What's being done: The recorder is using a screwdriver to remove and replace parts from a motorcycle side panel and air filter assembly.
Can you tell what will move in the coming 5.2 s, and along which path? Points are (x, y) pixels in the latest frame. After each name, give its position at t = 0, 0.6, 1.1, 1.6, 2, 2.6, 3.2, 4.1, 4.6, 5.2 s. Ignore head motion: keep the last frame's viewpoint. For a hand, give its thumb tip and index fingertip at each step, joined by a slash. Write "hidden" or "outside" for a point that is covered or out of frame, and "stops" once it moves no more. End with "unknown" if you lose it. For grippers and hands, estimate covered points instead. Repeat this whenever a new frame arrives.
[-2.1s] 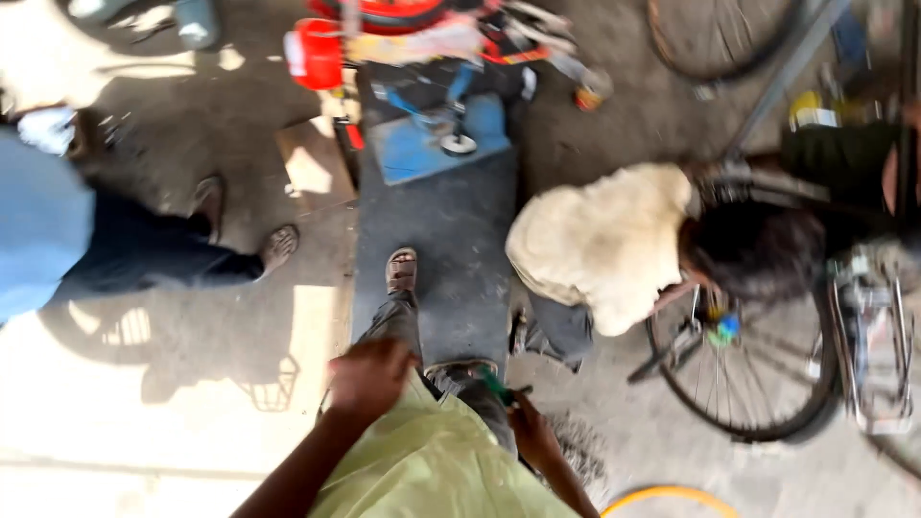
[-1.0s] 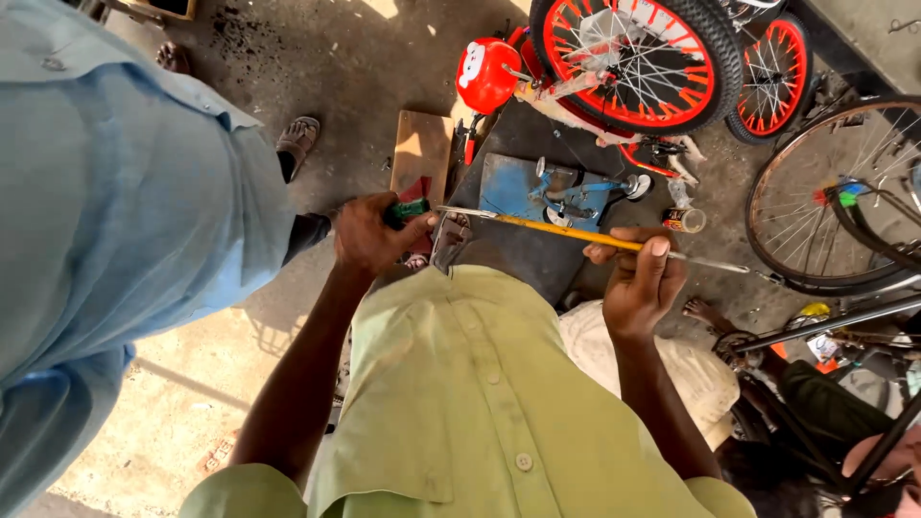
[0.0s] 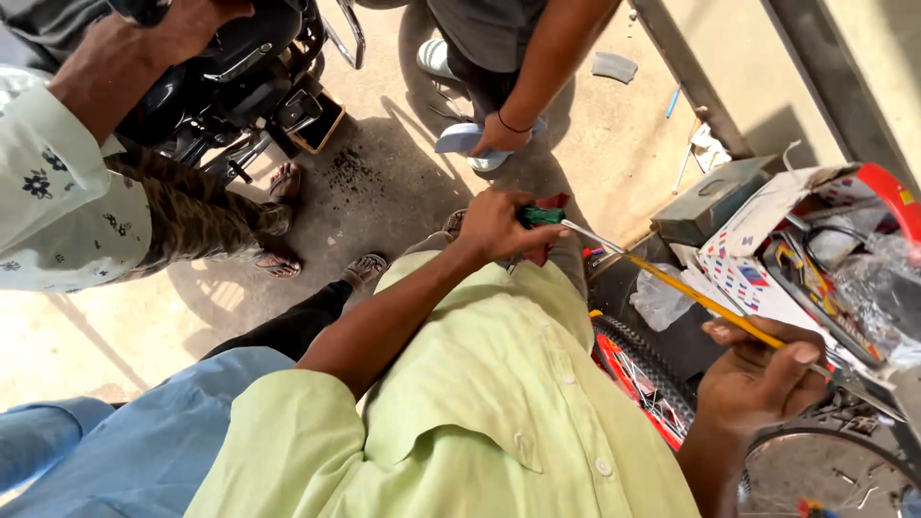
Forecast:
long screwdriver with yellow shaft and green handle: (705, 302) outside outside outside outside outside outside outside outside outside
maroon and grey checked rag: (547, 227) (743, 72) outside outside outside outside outside outside outside outside
left hand: (565, 235)/(525, 224) (778, 91)/(718, 103) outside outside outside outside outside outside outside outside
right hand: (813, 351)/(756, 331) outside outside outside outside outside outside outside outside outside

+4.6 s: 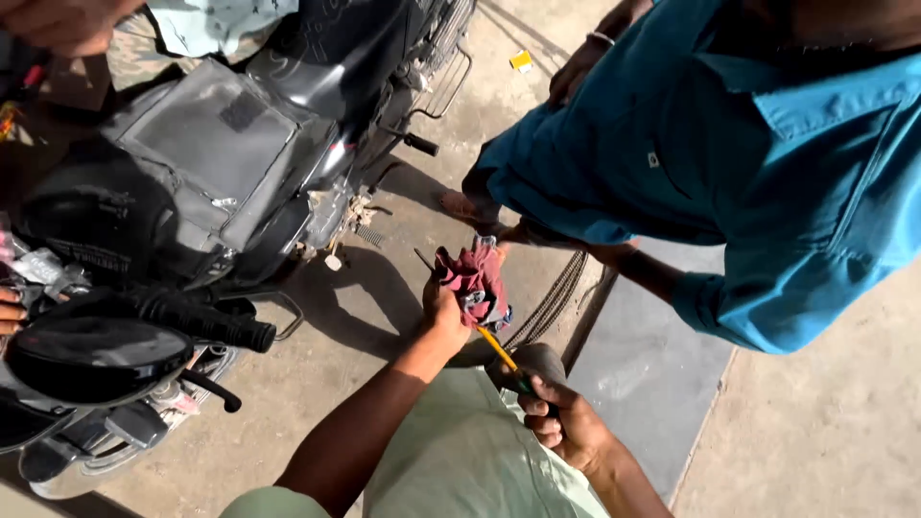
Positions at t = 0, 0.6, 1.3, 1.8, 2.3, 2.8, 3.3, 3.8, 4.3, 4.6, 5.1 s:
long screwdriver with yellow shaft and green handle: (497, 347) (485, 246) (387, 227) (377, 222) (385, 228) (383, 228) (384, 238) (393, 233) (393, 230) (390, 231) (380, 229)
maroon and grey checked rag: (475, 282) (496, 262) (366, 207) (358, 206) (371, 218) (373, 212) (385, 221) (388, 216) (388, 211) (390, 227) (372, 234)
left hand: (435, 256)/(456, 249) (467, 255)/(481, 270) (355, 210)/(346, 197) (352, 206)/(340, 198) (354, 212)/(349, 210) (355, 213)/(349, 208) (345, 218)/(356, 223) (350, 218)/(362, 212) (357, 212)/(365, 204) (361, 212)/(363, 218) (362, 212)/(351, 220)
right hand: (532, 370)/(509, 362) (530, 272)/(523, 274) (422, 241)/(413, 243) (415, 232)/(403, 233) (416, 237)/(404, 240) (417, 233)/(403, 243) (407, 244)/(398, 254) (415, 243)/(412, 232) (423, 248)/(422, 241) (417, 252)/(415, 241) (411, 252)/(410, 239)

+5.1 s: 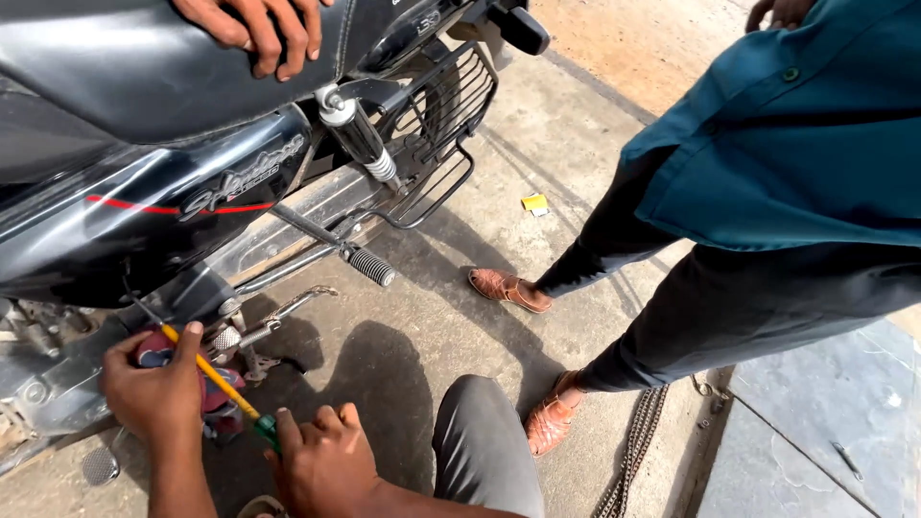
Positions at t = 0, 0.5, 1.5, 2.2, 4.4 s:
long screwdriver with yellow shaft and green handle: (216, 377) (220, 389) (220, 396) (227, 398) (191, 348)
maroon and grey checked rag: (202, 386) (234, 375) (214, 400) (209, 401) outside
left hand: (193, 327)/(157, 342) (170, 332)/(195, 341) (184, 351)/(201, 367) (187, 352)/(203, 371) outside
right hand: (273, 458)/(287, 419) (274, 421)/(240, 448) (237, 427)/(241, 430) (243, 430)/(252, 418) (213, 379)/(200, 373)

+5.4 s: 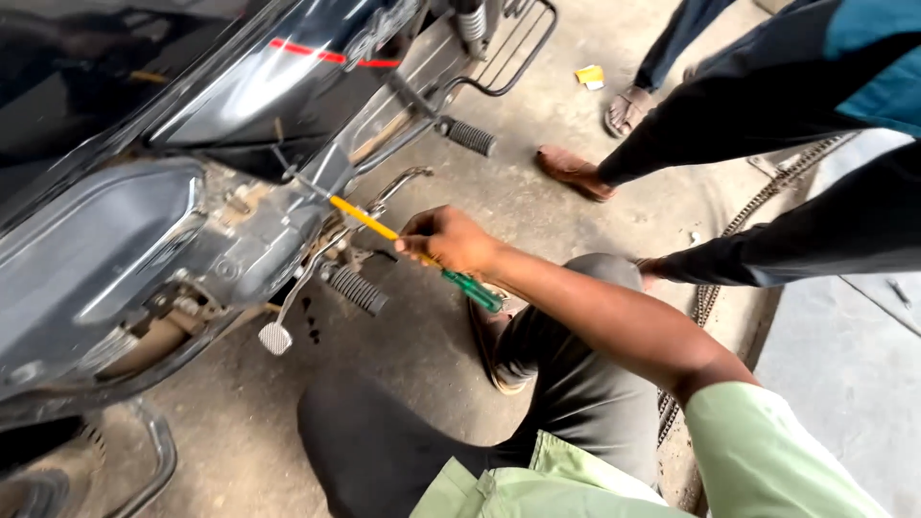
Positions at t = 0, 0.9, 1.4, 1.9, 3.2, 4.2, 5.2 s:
long screwdriver with yellow shaft and green handle: (389, 235) (306, 207) (340, 230) (369, 266) (345, 231) (383, 235) (433, 313)
maroon and grey checked rag: hidden hidden hidden hidden (357, 218) (313, 234) (403, 310)
right hand: (394, 246)/(402, 251) (391, 290)/(381, 289) (395, 288)/(391, 288) (403, 293)/(396, 287) (406, 275)/(392, 270) (400, 244)/(394, 253) (420, 303)/(410, 324)

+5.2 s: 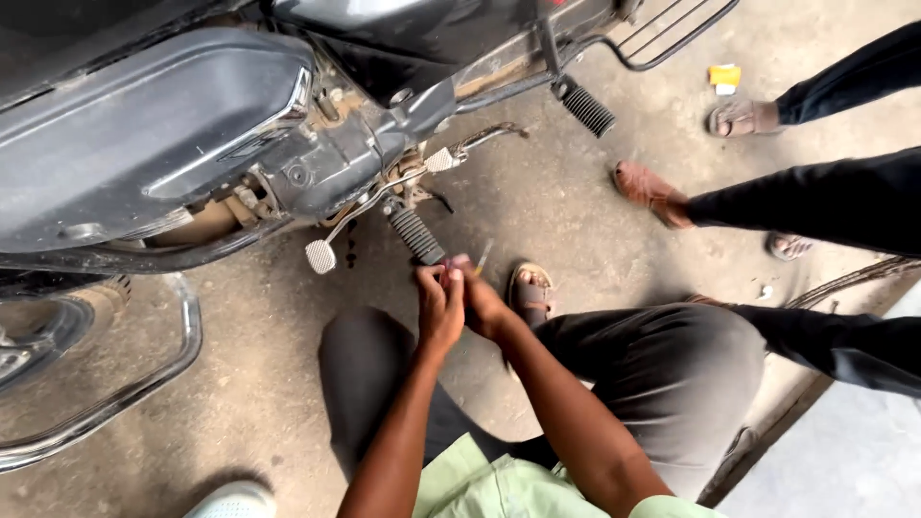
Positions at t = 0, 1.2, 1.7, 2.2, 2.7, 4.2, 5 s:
long screwdriver with yellow shaft and green handle: (482, 281) (455, 290) stops
maroon and grey checked rag: (453, 268) (481, 348) stops
black motorcycle side panel with red stripe: (417, 29) outside outside outside outside (510, 23) (519, 31)
left hand: (456, 274)/(445, 268) (364, 88)/(340, 49) (428, 90)/(402, 66) (419, 111)/(399, 86) (390, 86)/(349, 69) (414, 122)/(409, 119) (419, 130)/(414, 124)
right hand: (468, 264)/(451, 280) (319, 73)/outside (305, 39)/outside (328, 52)/outside (339, 67)/outside (366, 75)/(362, 45) (449, 62)/(449, 40)

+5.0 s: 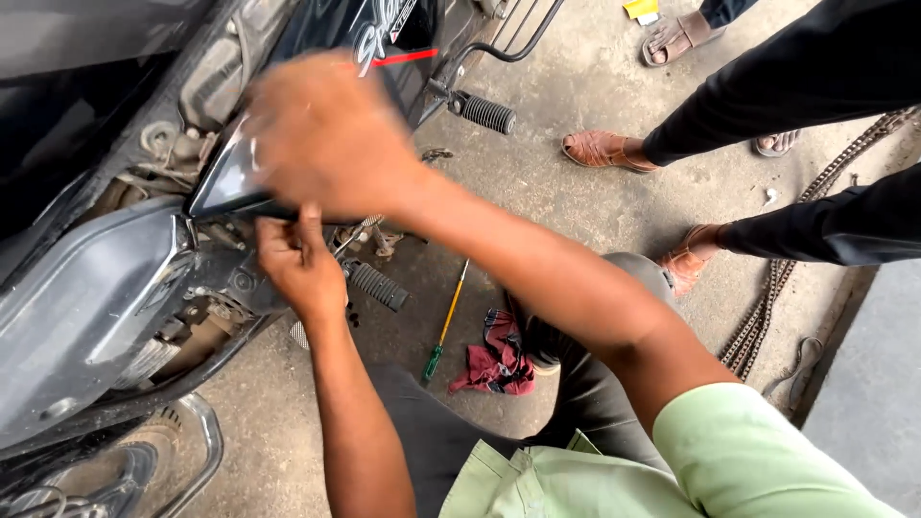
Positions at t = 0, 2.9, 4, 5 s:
long screwdriver with yellow shaft and green handle: (449, 319) (449, 319) (449, 319) (484, 292)
black motorcycle side panel with red stripe: (331, 94) outside (833, 439) hidden
left hand: (304, 203)/(302, 198) (430, 287)/(434, 274) (409, 298)/(414, 285) (456, 303)/(442, 284)
right hand: (275, 149)/(264, 134) (751, 494)/(752, 485) (758, 351)/(762, 365) (467, 333)/(454, 318)

